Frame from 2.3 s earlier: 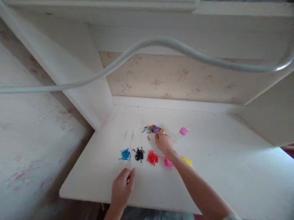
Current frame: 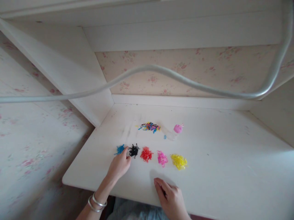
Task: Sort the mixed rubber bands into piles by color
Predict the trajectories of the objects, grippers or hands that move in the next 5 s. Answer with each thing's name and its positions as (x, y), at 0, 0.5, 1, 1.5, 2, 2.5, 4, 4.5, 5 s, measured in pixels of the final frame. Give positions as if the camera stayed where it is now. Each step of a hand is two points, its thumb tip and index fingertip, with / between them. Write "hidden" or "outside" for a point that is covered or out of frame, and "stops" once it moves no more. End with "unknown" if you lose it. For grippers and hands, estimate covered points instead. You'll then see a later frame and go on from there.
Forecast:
black rubber band: (140, 128) (140, 128) (141, 125) (135, 125) (133, 149) hidden hidden hidden hidden
black rubber band: hidden hidden hidden hidden hidden hidden (140, 127) (130, 147) hidden
left hand: (128, 156)/(127, 148) (140, 129)/(140, 130) (141, 126)/(141, 127) (138, 125)/(138, 127) (132, 149)/(133, 153) (126, 155)/(127, 155) (123, 164)/(126, 162) stops
right hand: (158, 184)/(153, 183) (158, 183)/(153, 182) (158, 182)/(153, 181) (157, 184)/(153, 183) (156, 184)/(153, 183) (153, 166)/(151, 169) (139, 125)/(139, 127) (134, 148)/(134, 152) (140, 149)/(138, 152)

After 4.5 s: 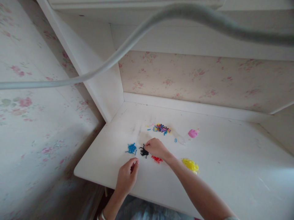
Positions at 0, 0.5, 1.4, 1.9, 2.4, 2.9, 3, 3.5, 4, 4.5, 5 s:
blue rubber band: (175, 141) (175, 141) (175, 141) (170, 138) (131, 148) hidden hidden hidden hidden hidden hidden
blue rubber band: (149, 130) (149, 130) (149, 130) (149, 130) (149, 130) (149, 130) (149, 130) hidden hidden hidden (130, 146)
left hand: (138, 162)/(139, 162) (139, 163)/(140, 162) (177, 143)/(175, 142) (173, 140)/(172, 141) (133, 149)/(131, 147) (130, 156)/(129, 152) (132, 159)/(131, 157) (133, 163)/(137, 155) (133, 163)/(135, 157) (133, 163)/(134, 159) (132, 164)/(134, 160)
right hand: (148, 148)/(147, 151) (155, 149)/(152, 152) (189, 186)/(182, 181) (189, 187)/(183, 182) (186, 186)/(181, 182) (179, 174)/(174, 174) (173, 160)/(168, 162) (151, 132)/(151, 131) (149, 131)/(150, 130) (150, 129)/(150, 131) (133, 145)/(134, 149)

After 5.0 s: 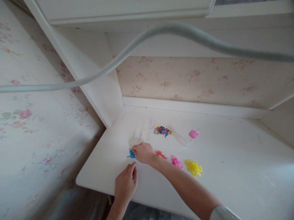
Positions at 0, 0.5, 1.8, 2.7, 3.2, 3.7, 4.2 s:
blue rubber band: hidden hidden (156, 131) (142, 137) (132, 151) hidden hidden
left hand: (134, 169)/(136, 165) (136, 165)/(137, 162) (156, 132)/(156, 134) (142, 139)/(142, 139) (131, 153)/(132, 151) (127, 162)/(128, 160) (129, 165)/(128, 162)
right hand: (135, 150)/(136, 153) (172, 168)/(168, 170) (197, 187)/(190, 182) (195, 186)/(190, 183) (194, 183)/(190, 181) (174, 155)/(171, 157) (168, 137)/(169, 137)

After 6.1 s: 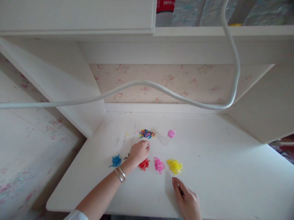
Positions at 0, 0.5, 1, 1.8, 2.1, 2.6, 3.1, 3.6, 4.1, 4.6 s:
blue rubber band: hidden (151, 137) (136, 143) hidden hidden hidden hidden hidden hidden hidden
blue rubber band: hidden hidden hidden (149, 137) (136, 145) (111, 160) hidden hidden hidden hidden
left hand: (149, 146)/(149, 145) (149, 138)/(148, 138) (134, 142)/(134, 142) (107, 165)/(108, 163) (102, 164)/(104, 163) (101, 165)/(104, 164) (105, 167)/(107, 166) (142, 146)/(142, 147) (139, 138)/(140, 138) (138, 138)/(138, 139)
right hand: (174, 183)/(171, 180) (174, 184)/(170, 181) (166, 171)/(164, 169) (151, 140)/(152, 141) (138, 147)/(138, 147) (115, 161)/(116, 164) (149, 173)/(148, 175) (177, 177)/(176, 178) (176, 177)/(174, 179) (176, 177)/(174, 179)

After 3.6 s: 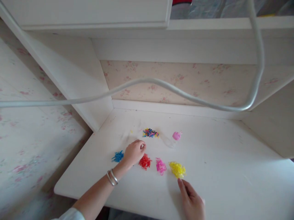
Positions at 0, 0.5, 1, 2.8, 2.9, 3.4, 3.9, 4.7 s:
blue rubber band: hidden (143, 135) (143, 136) (113, 158) hidden hidden hidden hidden
left hand: (145, 145)/(145, 146) (142, 136)/(143, 137) (141, 137)/(142, 138) (113, 162)/(113, 159) stops

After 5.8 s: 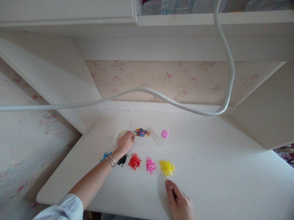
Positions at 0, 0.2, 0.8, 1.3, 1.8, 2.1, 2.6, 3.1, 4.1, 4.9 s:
pink rubber band: hidden hidden hidden (135, 138) (133, 138) (146, 157) (148, 161) hidden hidden hidden
yellow rubber band: hidden hidden hidden hidden hidden hidden hidden hidden (145, 135) (158, 152)
left hand: (133, 136)/(134, 136) (134, 135)/(134, 136) (134, 135)/(134, 135) (135, 138)/(133, 138) (132, 139)/(132, 141) (144, 155)/(144, 157) (146, 160)/(148, 162) (114, 166)/(116, 165) (106, 176)/(109, 174) (107, 176)/(110, 174)
right hand: (168, 186)/(165, 183) (167, 186)/(165, 183) (167, 185)/(164, 183) (166, 185)/(164, 183) (166, 185)/(164, 183) (166, 185)/(164, 183) (166, 185)/(164, 183) (165, 183)/(164, 185) (147, 138)/(148, 140) (159, 155)/(159, 154)

